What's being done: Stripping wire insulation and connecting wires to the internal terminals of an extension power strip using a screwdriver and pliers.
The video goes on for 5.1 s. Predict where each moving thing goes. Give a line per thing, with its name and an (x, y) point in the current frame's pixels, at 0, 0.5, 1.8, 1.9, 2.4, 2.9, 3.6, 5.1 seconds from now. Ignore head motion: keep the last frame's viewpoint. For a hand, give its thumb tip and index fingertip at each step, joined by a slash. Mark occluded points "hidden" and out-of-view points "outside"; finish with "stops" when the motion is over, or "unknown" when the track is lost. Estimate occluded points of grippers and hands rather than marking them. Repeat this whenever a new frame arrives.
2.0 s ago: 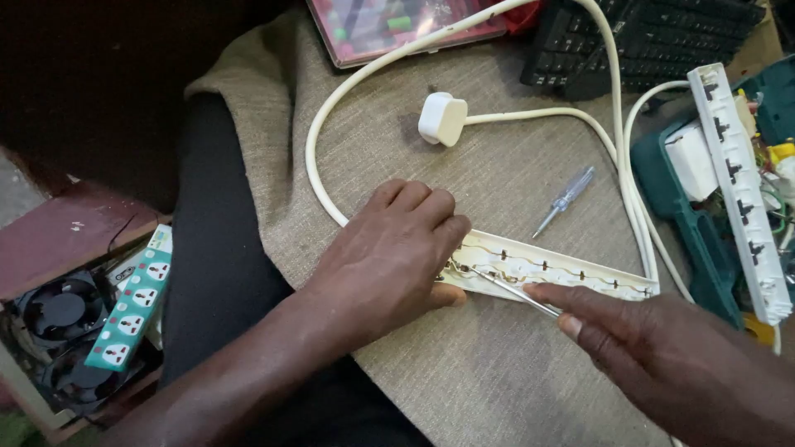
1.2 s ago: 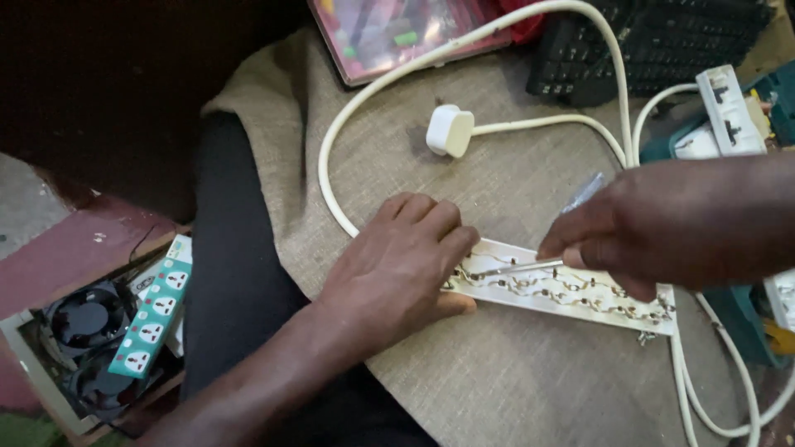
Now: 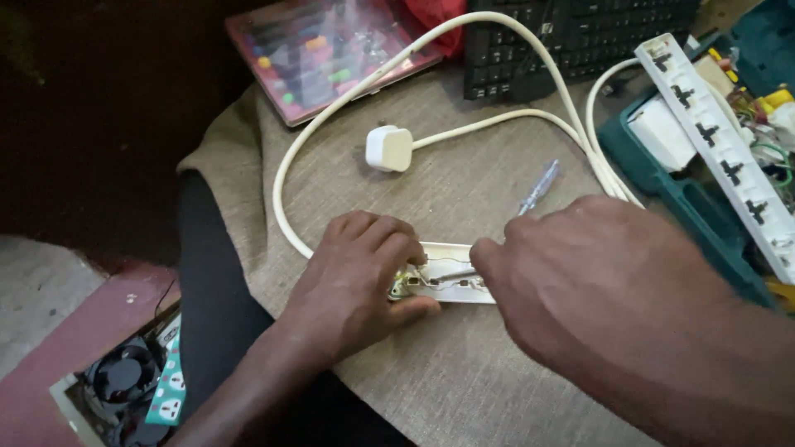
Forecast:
long clear-handled screwdriver: (465, 272) (503, 254) (463, 270) (465, 273) (483, 272) (486, 254) (490, 230) (489, 289)
brass contact strip: (491, 281) (491, 281) (579, 269) (580, 270) (465, 270) (524, 212) (529, 200) (522, 216)
left hand: (439, 311)/(421, 263) (409, 267)/(411, 270) (405, 257)/(413, 259) (399, 262)/(413, 257) (400, 263)/(413, 259) (444, 271)/(429, 264) (443, 264)/(435, 253) (429, 259)/(422, 254)
right hand: (507, 270)/(530, 288) (492, 271)/(491, 249) (462, 279)/(464, 266) (460, 279)/(463, 265) (484, 254)/(476, 248) (471, 240)/(466, 222) (501, 248)/(478, 253) (503, 305)/(486, 291)

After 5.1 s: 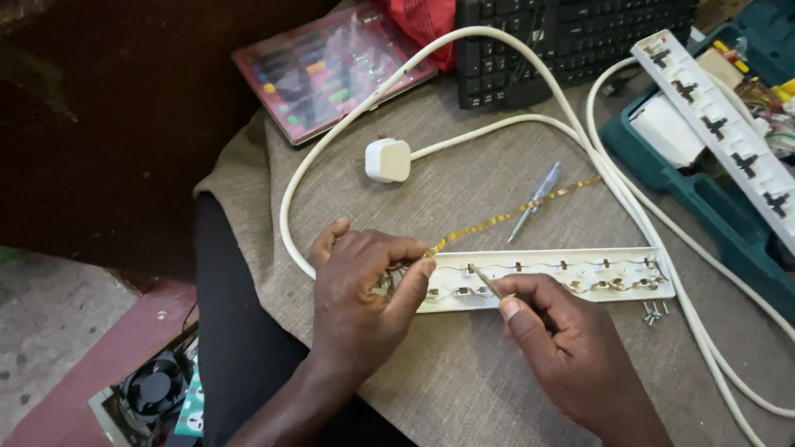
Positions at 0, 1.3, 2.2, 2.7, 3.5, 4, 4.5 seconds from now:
long clear-handled screwdriver: (496, 292) (449, 295) (451, 294) (445, 295) (444, 294) (445, 290) (472, 348)
brass contact strip: (512, 215) (534, 236) (531, 231) (532, 228) (536, 236) (537, 242) (533, 250)
right hand: (510, 307)/(493, 294) (453, 312)/(440, 290) (455, 307)/(438, 267) (456, 301)/(426, 269) (449, 307)/(425, 269) (452, 306)/(431, 265) (455, 306)/(423, 277)

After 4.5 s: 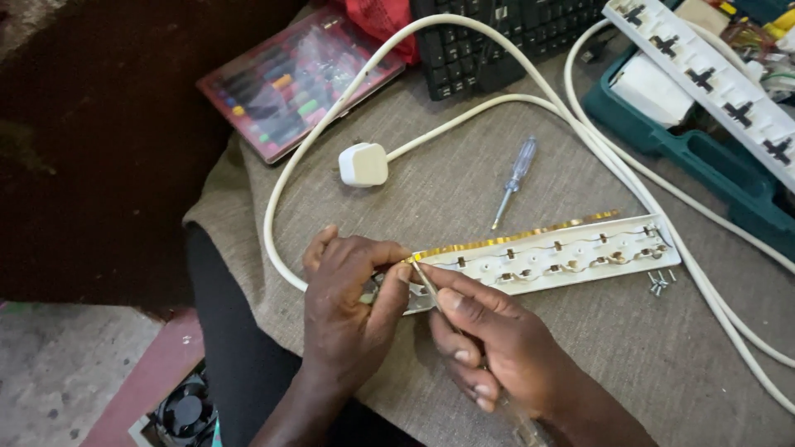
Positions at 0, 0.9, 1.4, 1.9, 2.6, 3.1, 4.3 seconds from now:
long clear-handled screwdriver: (470, 343) (402, 176) (389, 156) (377, 138) (452, 194) (449, 219) (417, 217)
white three-pin plug with cord: (363, 164) (363, 164) (364, 170) (360, 155) (421, 220) (425, 236) (418, 237)
brass contact strip: (515, 236) (520, 183) (479, 220) (472, 227) (424, 272) (420, 278) (418, 280)
left hand: (403, 266)/(407, 264) (421, 276)/(411, 265) (428, 280)/(416, 280) (422, 279)/(417, 281) (419, 273)/(404, 282) (417, 269)/(403, 280) (403, 269)/(399, 291)
right hand: (447, 302)/(413, 276) (400, 214)/(374, 161) (385, 162)/(387, 149) (370, 175)/(368, 138) (417, 226)/(417, 217) (414, 251)/(413, 218) (408, 236)/(450, 249)

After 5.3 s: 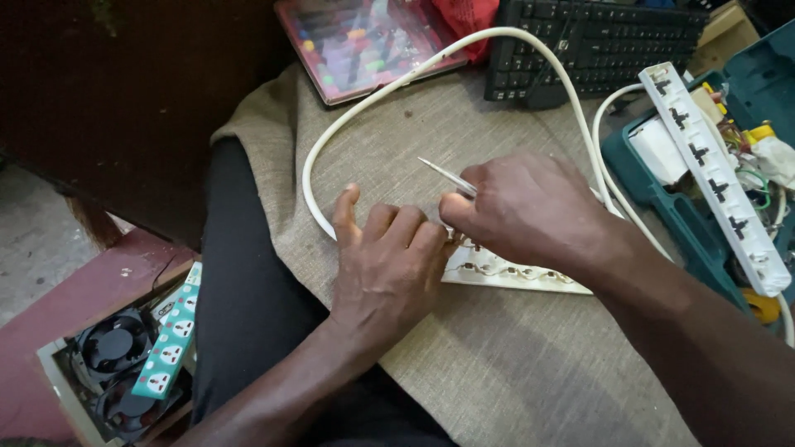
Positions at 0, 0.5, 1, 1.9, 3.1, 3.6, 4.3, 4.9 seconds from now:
long clear-handled screwdriver: (462, 185) (462, 186) (460, 189) (465, 189) (528, 180) (580, 296) (534, 268) (571, 271)
white three-pin plug with cord: (462, 197) (463, 202) (461, 205) (464, 203) (486, 187) (536, 279) (505, 261) (540, 265)
brass contact strip: (457, 238) hidden hidden (446, 237) (485, 226) (512, 206) (503, 213) (498, 219)
left hand: (457, 233)/(434, 236) (454, 235)/(437, 236) (453, 240)/(434, 240) (451, 240)/(433, 241) (454, 242)/(439, 242) (448, 244)/(439, 255) (445, 247)/(426, 262) (435, 309)/(434, 288)
right hand: (458, 200)/(492, 218) (455, 201)/(482, 216) (451, 205)/(480, 217) (461, 201)/(484, 216) (479, 182)/(478, 184) (540, 296)/(511, 264) (507, 274)/(498, 251) (540, 282)/(536, 253)

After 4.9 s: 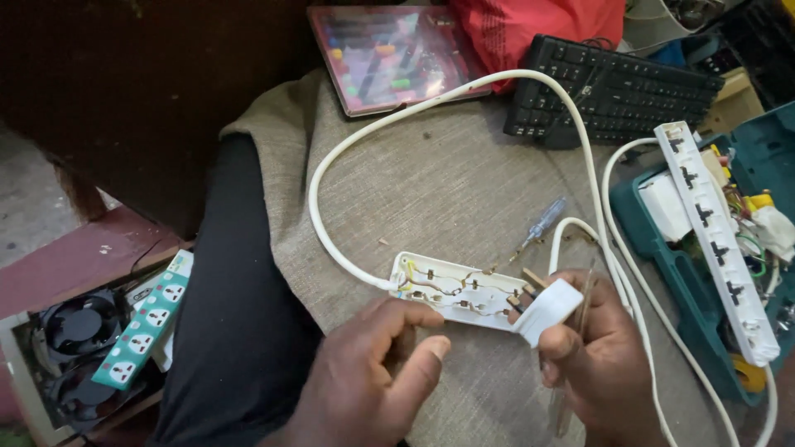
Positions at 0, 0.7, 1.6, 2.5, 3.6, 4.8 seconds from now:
long clear-handled screwdriver: (579, 323) (547, 324) (531, 318) (520, 302) (524, 301) (528, 296)
white three-pin plug with cord: (548, 312) (505, 297) (491, 300) (495, 327) (495, 318) (501, 318)
left hand: (440, 347)/(439, 324) (444, 279)/(462, 292) (453, 301)/(469, 310) (445, 307)/(464, 302) (460, 315)/(470, 308) (457, 315)/(472, 312)
right hand: (549, 332)/(542, 297) (529, 278)/(496, 273) (511, 282)/(493, 281) (510, 332)/(498, 300) (507, 322)/(498, 294) (515, 318)/(499, 297)

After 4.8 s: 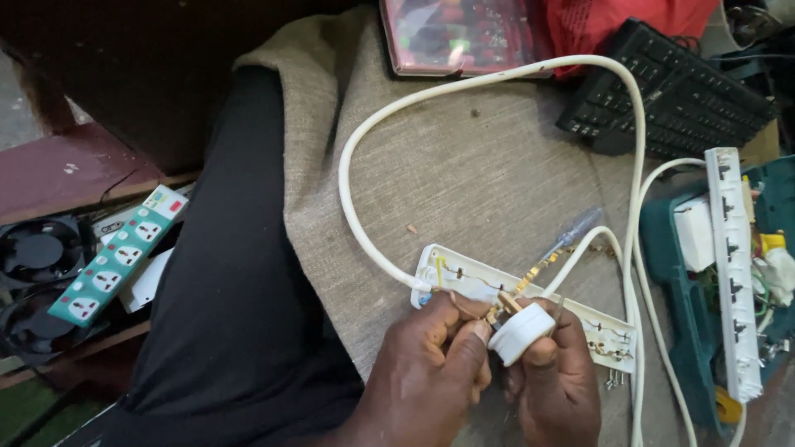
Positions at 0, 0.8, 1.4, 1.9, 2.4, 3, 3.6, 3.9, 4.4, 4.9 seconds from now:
long clear-handled screwdriver: (555, 315) (558, 309) (553, 311) (549, 310) (537, 331) (568, 339) (577, 315) (572, 309) (568, 307) (658, 336)
white three-pin plug with cord: (522, 333) (521, 324) (513, 323) (513, 322) (502, 319) (518, 305) (515, 301) (513, 298) (512, 300) (627, 275)
brass contact strip: (537, 269) (541, 270) (540, 267) (543, 269) (559, 281) (580, 297) (586, 280) (582, 277) (581, 275) (566, 286)
left hand: (484, 328)/(499, 327) (519, 358)/(499, 298) (517, 358)/(500, 288) (476, 321)/(496, 291) (469, 311)/(489, 315) (500, 315)/(486, 313) (497, 308)/(476, 322) (495, 307)/(478, 316) (495, 304)/(477, 323) (482, 310)/(496, 288)
right hand: (543, 340)/(518, 308) (542, 332)/(533, 302) (534, 331)/(525, 303) (540, 331)/(516, 292) (476, 346)/(516, 285) (499, 320)/(531, 292) (497, 317)/(523, 302) (492, 309)/(518, 305) (494, 317)/(521, 302) (641, 283)/(620, 268)

